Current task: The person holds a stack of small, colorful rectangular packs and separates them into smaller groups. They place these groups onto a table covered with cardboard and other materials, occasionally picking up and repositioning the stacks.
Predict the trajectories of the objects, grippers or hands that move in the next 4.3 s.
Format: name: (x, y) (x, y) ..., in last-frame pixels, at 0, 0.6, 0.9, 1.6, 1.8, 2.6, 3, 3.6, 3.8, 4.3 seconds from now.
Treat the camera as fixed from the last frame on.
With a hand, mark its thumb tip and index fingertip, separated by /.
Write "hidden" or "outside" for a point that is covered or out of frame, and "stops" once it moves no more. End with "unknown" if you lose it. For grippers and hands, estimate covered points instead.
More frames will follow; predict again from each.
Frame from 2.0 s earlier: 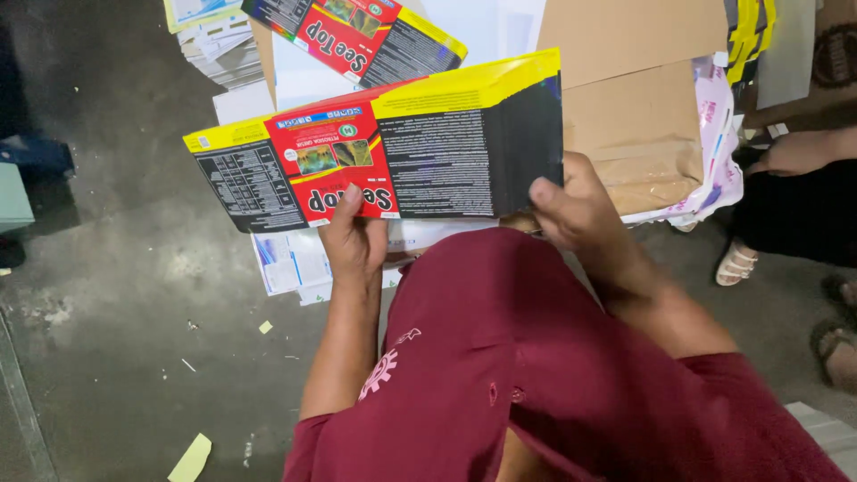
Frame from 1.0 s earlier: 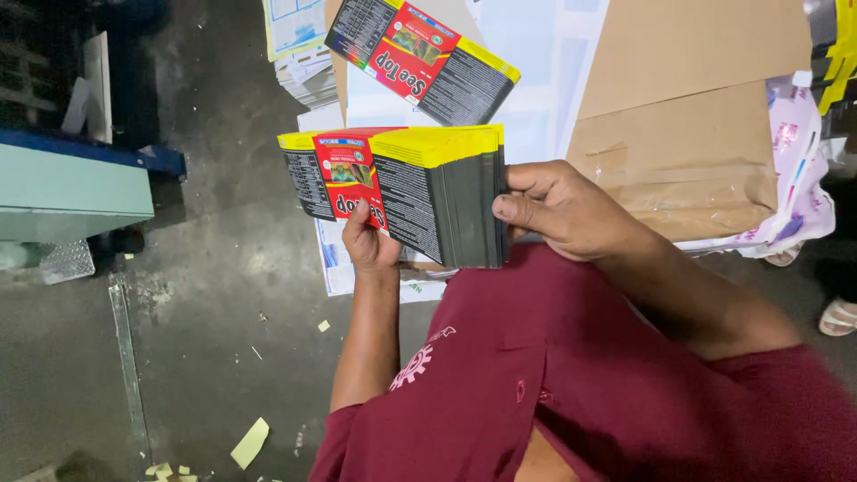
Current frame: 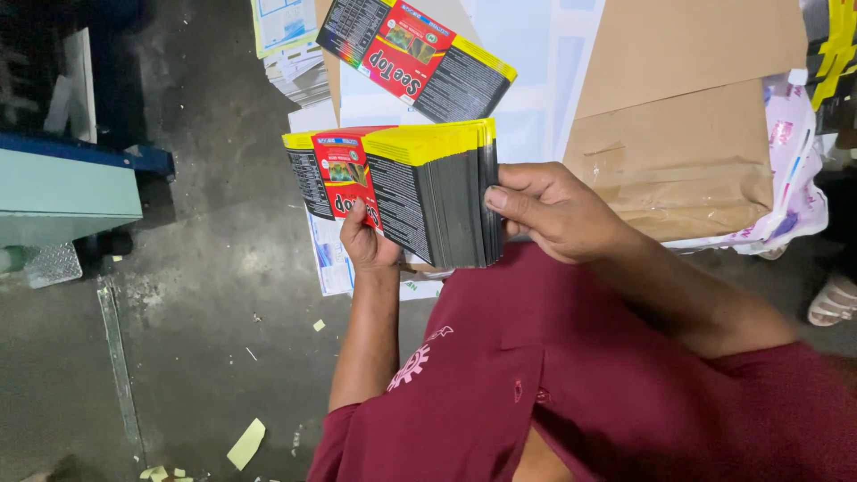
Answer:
right hand: (495, 197)/(470, 203) (502, 190)/(488, 140) (503, 208)/(490, 159) (485, 207)/(469, 160) (485, 206)/(469, 162) (490, 206)/(482, 155) (488, 205)/(479, 157) (486, 204)/(477, 152) (490, 199)/(479, 145) (486, 206)/(476, 155)

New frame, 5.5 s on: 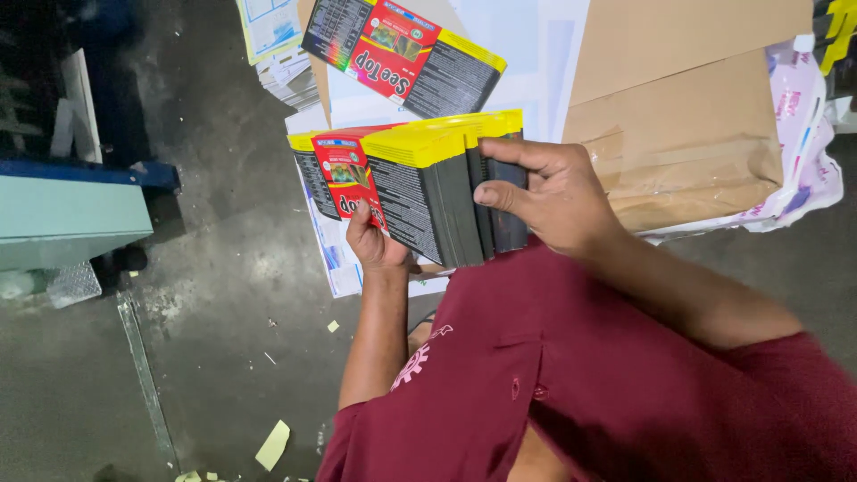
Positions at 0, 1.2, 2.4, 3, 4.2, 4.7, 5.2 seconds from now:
stack of See Top labels: (388, 185) (523, 163) (436, 278) (437, 279) (470, 267) (443, 272) (381, 270)
left hand: (363, 204)/(373, 170) (462, 173)/(467, 148) (365, 288)/(372, 252) (379, 278)/(389, 242) (434, 276)/(441, 245) (400, 285)/(406, 244) (350, 281)/(345, 242)
right hand: (482, 191)/(475, 147) (546, 214)/(533, 162) (542, 306)/(530, 243) (549, 316)/(538, 246) (534, 292)/(518, 239) (521, 279)/(507, 218) (490, 287)/(483, 233)

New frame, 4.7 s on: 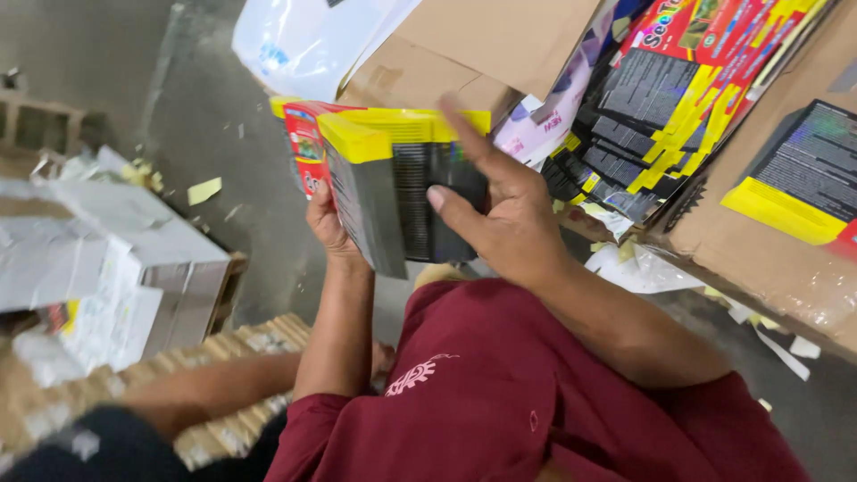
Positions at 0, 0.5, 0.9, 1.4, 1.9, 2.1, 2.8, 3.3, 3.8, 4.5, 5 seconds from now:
stack of See Top labels: (362, 177) (298, 151) (294, 151) (288, 153) (266, 143) (263, 115) (265, 126) (252, 132) stops
left hand: (321, 183)/(344, 143) (263, 159)/(272, 114) (257, 159)/(273, 114) (264, 159)/(282, 117) (245, 137)/(267, 95) (232, 123)/(249, 78) (233, 132)/(254, 90) (232, 139)/(255, 99) (230, 144)/(246, 100) (235, 144)/(255, 104) (238, 144)/(255, 103)
right hand: (426, 195)/(437, 121) (400, 203)/(412, 140) (380, 200)/(395, 142) (342, 200)/(359, 139) (307, 182)/(321, 104) (348, 161)/(351, 113) (323, 172)/(342, 116) (290, 174)/(304, 115) (286, 165)/(282, 110) (283, 182)/(297, 107) (283, 171)/(279, 104)

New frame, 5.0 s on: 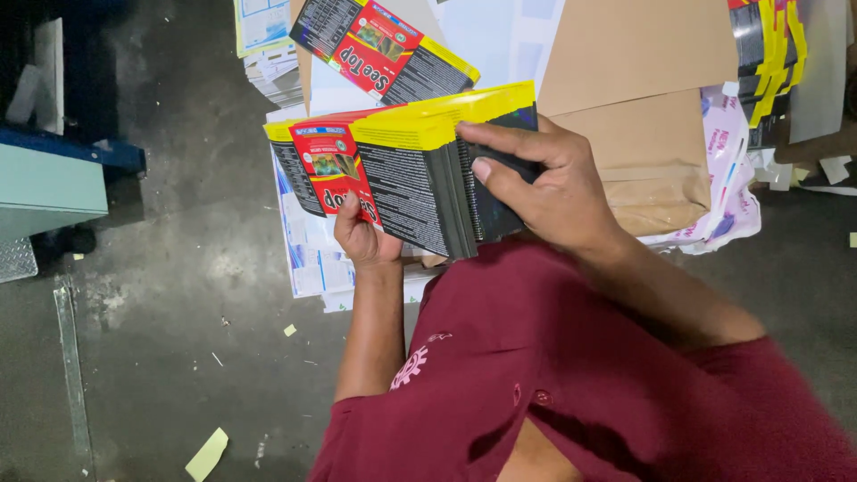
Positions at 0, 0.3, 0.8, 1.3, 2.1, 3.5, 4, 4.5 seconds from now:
stack of See Top labels: (379, 177) (377, 177) (381, 178) (385, 188) (430, 219) (455, 223) stops
stack of See Top labels: hidden hidden hidden hidden (579, 138) (496, 177) (487, 152) (522, 150)
left hand: (353, 194)/(356, 158) (352, 196)/(356, 156) (355, 197)/(362, 160) (378, 213)/(365, 181) (426, 236)/(433, 219) unknown
right hand: (477, 176)/(472, 119) (467, 197)/(471, 128) (466, 194)/(470, 131) (506, 191)/(555, 79) (695, 177)/(766, 103) (613, 184)/(657, 107) (588, 152)/(612, 100) (641, 164)/(659, 137)

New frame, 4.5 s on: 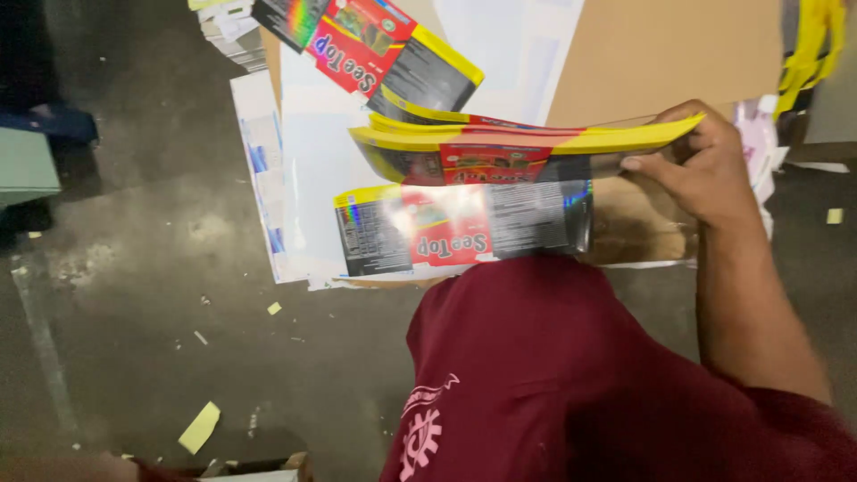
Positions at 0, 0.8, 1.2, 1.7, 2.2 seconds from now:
stack of See Top labels: (516, 145) (536, 188) (585, 184) (564, 158) (557, 139)
left hand: (217, 331)/outside (421, 207)/(339, 121) (459, 206)/(417, 131) (427, 199)/(401, 164) (416, 195)/(391, 159)
right hand: (640, 164)/(661, 136) (623, 183)/(641, 163) (653, 199)/(705, 108) (647, 163)/(658, 123) (657, 135)/(657, 108)

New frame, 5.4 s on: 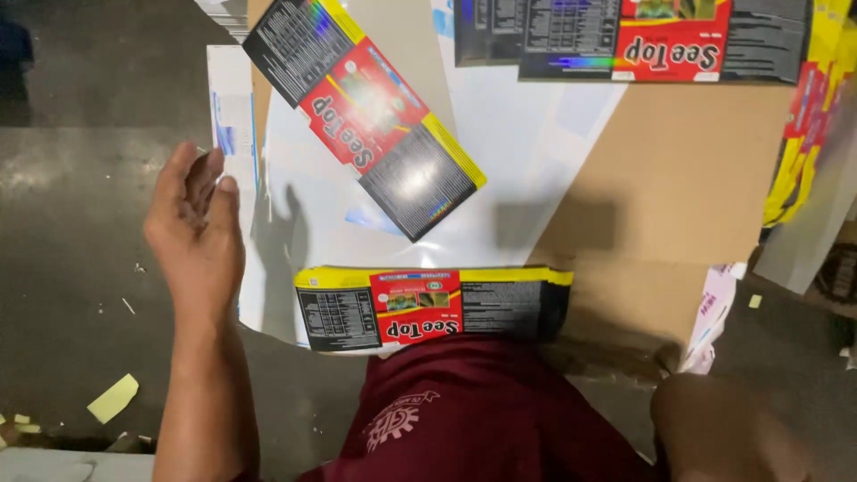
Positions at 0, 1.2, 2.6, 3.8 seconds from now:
stack of See Top labels: (426, 308) (485, 316) (511, 288) (487, 333)
left hand: (222, 187)/(194, 153) (383, 336)/(375, 329) (374, 294)/(376, 296) (458, 111)/(417, 66)
right hand: (756, 461)/(793, 390) (612, 315)/(649, 260) (637, 295)/(636, 253) unknown

